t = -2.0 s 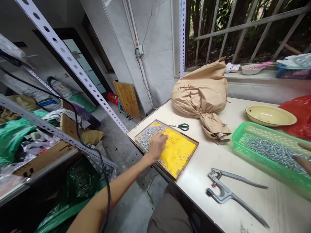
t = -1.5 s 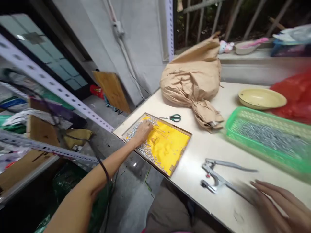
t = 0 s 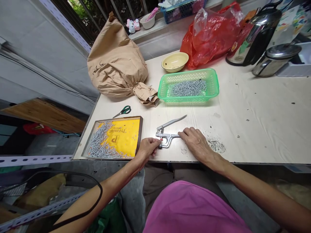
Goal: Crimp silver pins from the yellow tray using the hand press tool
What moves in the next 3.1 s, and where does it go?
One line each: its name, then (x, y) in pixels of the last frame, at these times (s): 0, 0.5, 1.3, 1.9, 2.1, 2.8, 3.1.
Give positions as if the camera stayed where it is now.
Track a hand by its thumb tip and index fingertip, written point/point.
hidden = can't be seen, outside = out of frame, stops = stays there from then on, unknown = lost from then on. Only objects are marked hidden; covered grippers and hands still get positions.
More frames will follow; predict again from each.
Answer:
silver hand press pliers: (170, 137) (170, 138) (175, 145) (176, 144) (176, 145) (175, 144) (171, 139)
small silver pin: (161, 142) (162, 146) (167, 154) (168, 153) (168, 154) (166, 154) hidden
left hand: (163, 140)/(160, 145) (164, 145)/(161, 149) (169, 154)/(166, 159) (171, 154)/(167, 157) (170, 153)/(167, 157) (166, 151)/(163, 155) (172, 147)/(171, 133)
right hand: (187, 137)/(180, 136) (178, 125)/(175, 125) (183, 124)/(182, 128) (180, 121)/(181, 125) (181, 123)/(183, 127) (182, 146)/(184, 135) (175, 146)/(175, 133)

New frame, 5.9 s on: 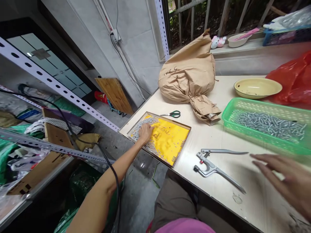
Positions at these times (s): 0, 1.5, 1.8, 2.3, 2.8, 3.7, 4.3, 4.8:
silver hand press pliers: (213, 167) (213, 167) (214, 168) (215, 161) (216, 161) (213, 164) (212, 164) (222, 166)
small silver pin: hidden hidden hidden (205, 161) (207, 164) (206, 169) (204, 171) hidden
left hand: (152, 127)/(151, 130) (160, 137)/(161, 137) (159, 137)/(159, 139) (209, 162)/(203, 163) (212, 164)/(203, 164) (214, 173)/(202, 171) (207, 170)/(199, 175) (230, 178)/(235, 164)

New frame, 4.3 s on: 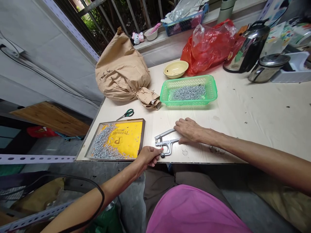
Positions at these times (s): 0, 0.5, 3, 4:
silver hand press pliers: (170, 142) (176, 139) (172, 147) (170, 143)
left hand: (163, 149)/(160, 157) (179, 146)/(178, 134) (110, 139)/(111, 143) (163, 148)/(160, 151)

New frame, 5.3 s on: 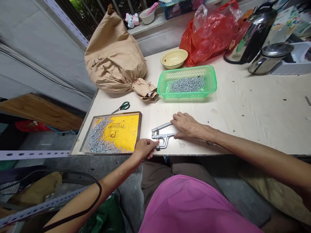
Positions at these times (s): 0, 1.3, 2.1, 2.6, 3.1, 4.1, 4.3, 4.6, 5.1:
left hand: (159, 142)/(156, 148) (181, 145)/(181, 134) (112, 144)/(115, 143) (103, 141)/(103, 143) (105, 140)/(108, 140) (158, 141)/(156, 144) (159, 142)/(155, 147) stops
right hand: (175, 137)/(175, 126) (176, 120)/(176, 121) (155, 144)/(157, 147) unknown

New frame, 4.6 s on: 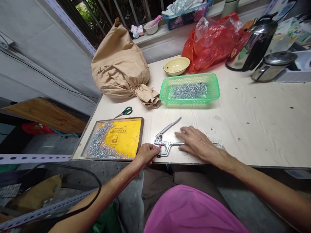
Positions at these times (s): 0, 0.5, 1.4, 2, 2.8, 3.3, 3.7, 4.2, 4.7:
silver hand press pliers: (169, 144) (168, 143) (174, 139) (173, 134) (166, 141) (169, 147) (169, 147) (169, 147) (168, 144)
left hand: (162, 149)/(160, 153) (162, 149)/(158, 155) (174, 141)/(174, 137) (176, 141)/(175, 133) (190, 164)/(188, 154) (125, 142)/(128, 141) (106, 144)/(104, 146) (101, 146)/(104, 147) (157, 146)/(156, 148)
right hand: (181, 145)/(176, 137) (178, 147)/(175, 129) (177, 139)/(178, 137) (175, 135)/(177, 130) (157, 153)/(159, 155) unknown

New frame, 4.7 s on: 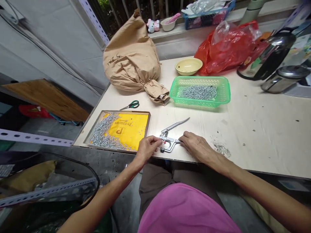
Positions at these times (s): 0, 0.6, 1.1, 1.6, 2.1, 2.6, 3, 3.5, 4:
small silver pin: (162, 141) (164, 143) (164, 146) (164, 147) (163, 147) (163, 148) stops
left hand: (164, 141)/(162, 143) (166, 142)/(163, 145) (166, 144)/(161, 150) (164, 145)/(161, 151) (165, 145)/(161, 150) (165, 147)/(161, 149) (167, 147)/(162, 150) stops
right hand: (183, 142)/(183, 145) (184, 142)/(183, 144) (182, 144)/(180, 135) (181, 145)/(180, 127) (181, 145)/(181, 129) (181, 145)/(181, 128) (187, 125)/(185, 129) (182, 151)/(184, 133) (183, 153)/(184, 132)

